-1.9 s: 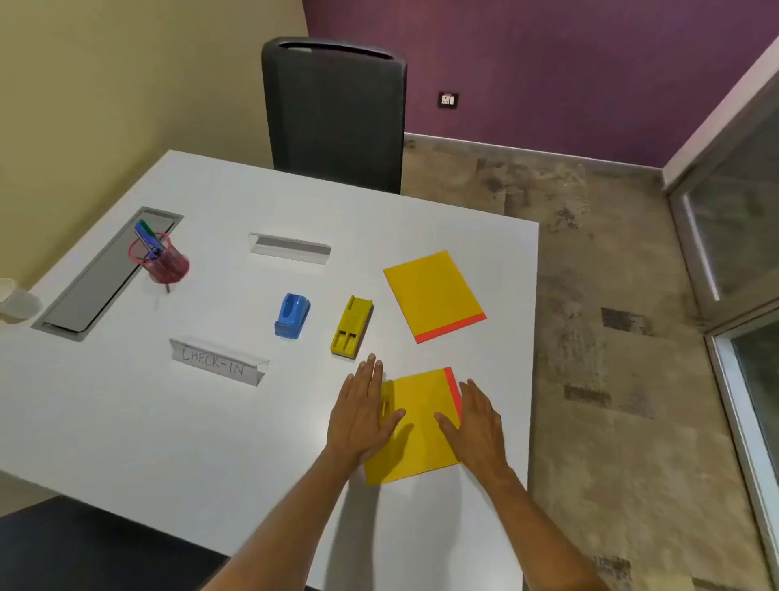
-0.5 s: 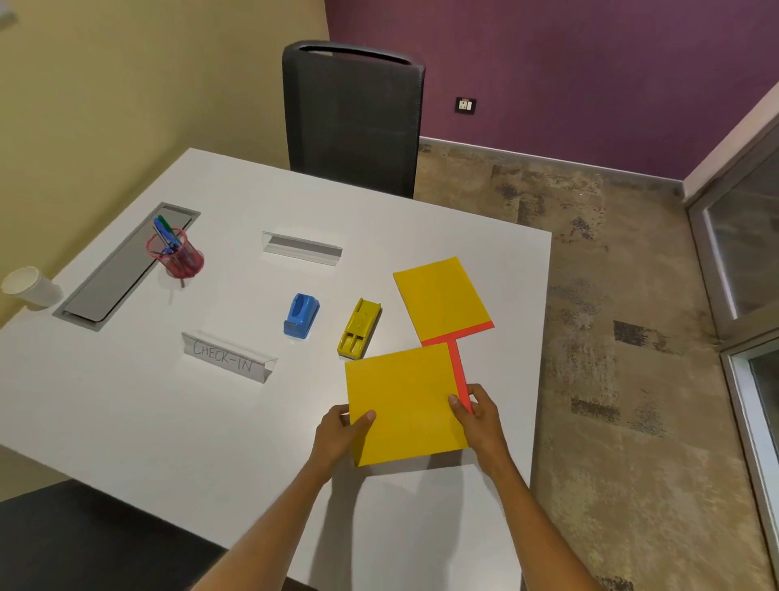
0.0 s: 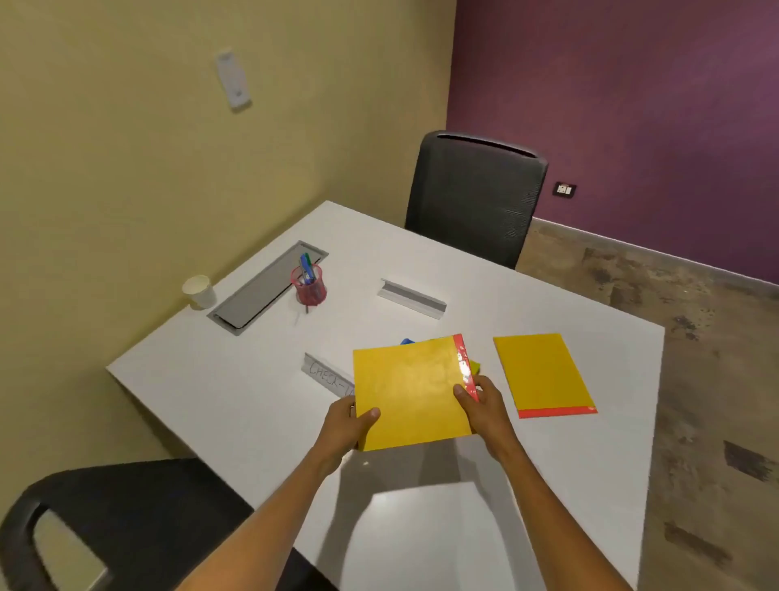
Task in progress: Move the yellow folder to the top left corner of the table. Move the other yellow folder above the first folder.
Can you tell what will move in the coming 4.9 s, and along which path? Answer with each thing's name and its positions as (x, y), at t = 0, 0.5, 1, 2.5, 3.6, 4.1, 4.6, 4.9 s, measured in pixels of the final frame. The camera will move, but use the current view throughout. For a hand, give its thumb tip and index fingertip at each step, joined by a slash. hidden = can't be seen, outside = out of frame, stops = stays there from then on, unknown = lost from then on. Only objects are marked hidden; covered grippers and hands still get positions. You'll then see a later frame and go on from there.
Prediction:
yellow folder with red strip: (414, 392) (211, 329) (168, 351) stops
left hand: (371, 407)/(370, 401) (156, 351)/(160, 354) (117, 383)/(122, 378) (155, 380)/(150, 381) (453, 401)/(438, 388) (516, 418)/(502, 392) (520, 396)/(506, 375) (522, 381)/(507, 371)
right hand: (448, 383)/(452, 378) (224, 333)/(237, 305) (184, 343)/(196, 327) (196, 353)/(219, 339) (513, 431)/(528, 422) (568, 435)/(585, 427) (565, 404)/(586, 396) (562, 396)/(587, 393)

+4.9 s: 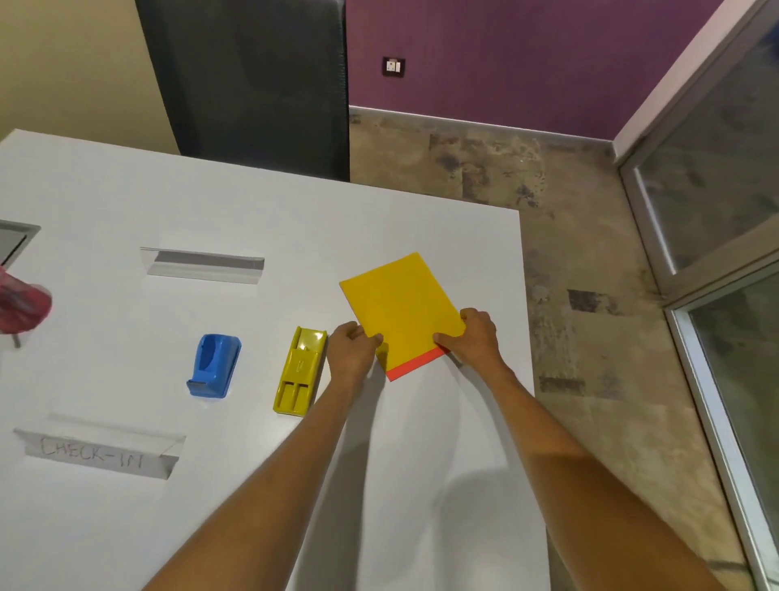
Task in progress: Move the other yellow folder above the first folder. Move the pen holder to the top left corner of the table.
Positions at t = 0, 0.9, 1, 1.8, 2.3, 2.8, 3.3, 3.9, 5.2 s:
yellow folder with red strip: (403, 313) (419, 324) (421, 337) (205, 345) outside outside outside outside outside
left hand: (381, 340)/(363, 330) (365, 319)/(358, 316) (347, 315)/(346, 317) (71, 432)/(66, 401) outside outside outside outside outside
right hand: (433, 337)/(459, 320) (483, 337)/(488, 320) (491, 339)/(490, 318) (243, 431)/(255, 389) outside outside outside outside (33, 514)/(94, 437)

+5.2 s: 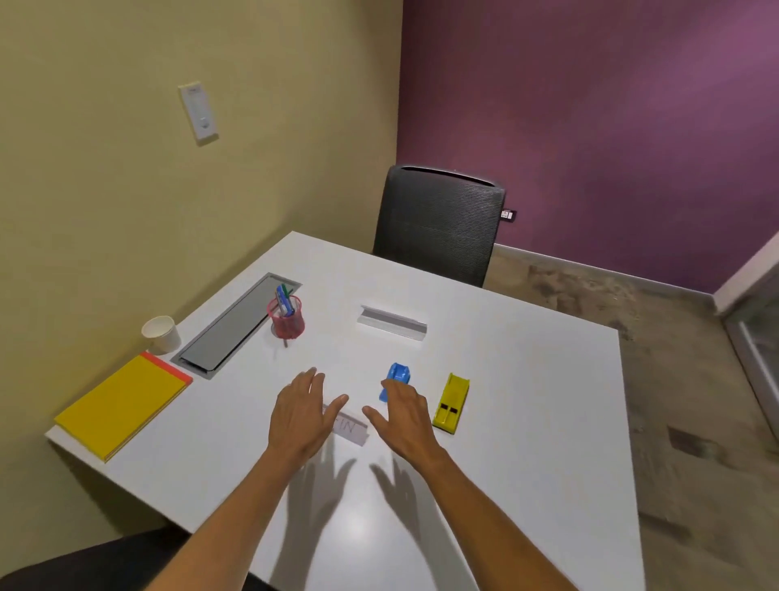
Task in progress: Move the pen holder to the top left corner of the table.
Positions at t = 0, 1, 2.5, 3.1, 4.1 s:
red mesh pen holder with pens: (286, 317) (286, 317) (286, 317) (284, 315) (233, 298)
left hand: (344, 394)/(319, 381) (330, 404)/(307, 387) (198, 377)/(203, 368) (233, 394)/(242, 374) (243, 390)/(257, 369)
right hand: (366, 406)/(384, 383) (371, 412)/(390, 389) (231, 345)/(273, 325) (247, 310)/(283, 292) (197, 293)/(224, 280)

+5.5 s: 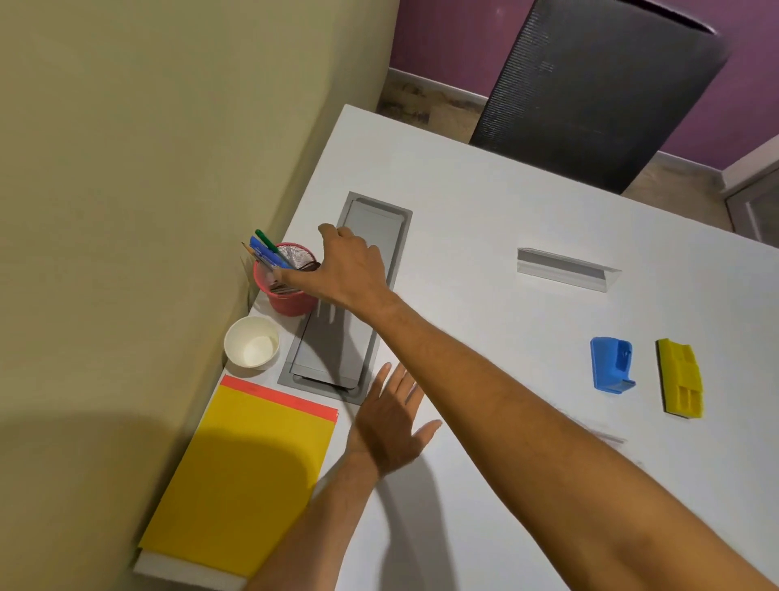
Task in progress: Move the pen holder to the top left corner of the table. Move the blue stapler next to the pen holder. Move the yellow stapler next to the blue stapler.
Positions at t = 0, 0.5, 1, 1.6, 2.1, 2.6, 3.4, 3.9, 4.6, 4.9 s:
blue stapler: (612, 364) (612, 364) (612, 357) (573, 312) (377, 228) (308, 235) (309, 243) stops
yellow stapler-like block: (680, 378) (680, 378) (680, 378) (680, 378) (680, 378) (680, 378) (680, 378) (680, 378) (683, 361) (640, 266)
right hand: (284, 271)/(327, 235) (527, 295)/(556, 283) (597, 362)/(640, 371) (554, 320)/(574, 328) (375, 251)/(394, 233) (308, 253)/(322, 232) (360, 247)/(382, 209) (612, 294)/(639, 294) (662, 369)/(694, 377) (621, 284)/(642, 283)

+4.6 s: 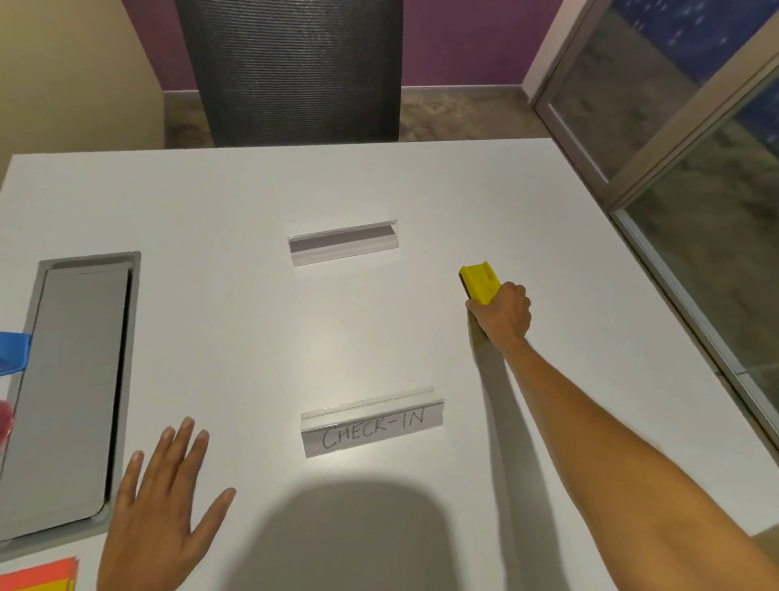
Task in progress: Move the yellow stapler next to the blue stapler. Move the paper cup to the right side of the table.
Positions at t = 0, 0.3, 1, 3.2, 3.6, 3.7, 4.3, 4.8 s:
yellow stapler-like block: (482, 285) (386, 214) (14, 254) (1, 302) stops
white paper cup: outside outside outside outside outside outside (154, 459) (322, 418)
white paper cup: outside outside outside outside outside outside (138, 480) (214, 471)
left hand: (227, 494)/(203, 441) (230, 490)/(204, 436) (223, 488)/(197, 430) outside outside outside (132, 541)/(65, 474) (223, 533)/(181, 472)
right hand: (467, 301)/(499, 295) (378, 239)/(402, 228) (27, 282)/(32, 248) outside outside outside outside/(72, 479) (263, 529)/(314, 401)

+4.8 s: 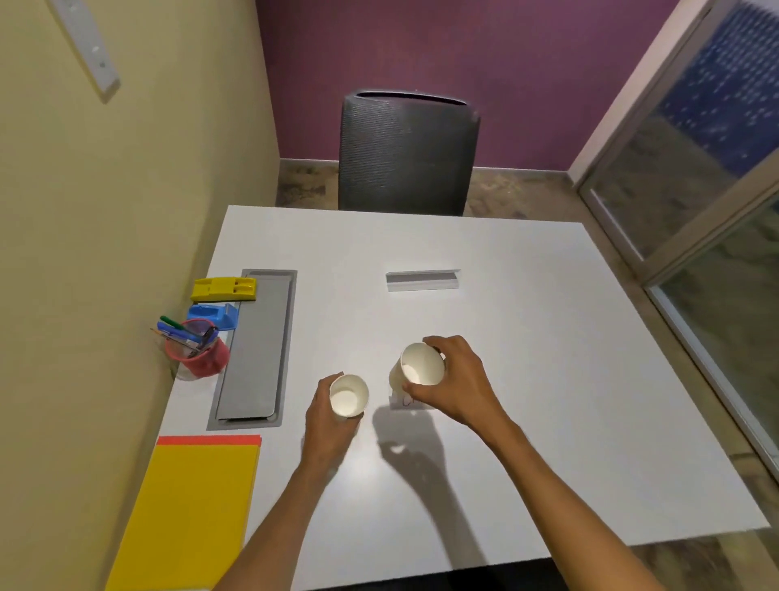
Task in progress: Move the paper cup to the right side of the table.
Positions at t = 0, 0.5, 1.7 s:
white paper cup: (421, 366) (507, 396) hidden
white paper cup: (348, 396) (357, 403) (345, 419)
right hand: (410, 386)/(430, 343) (493, 409)/(515, 374) unknown

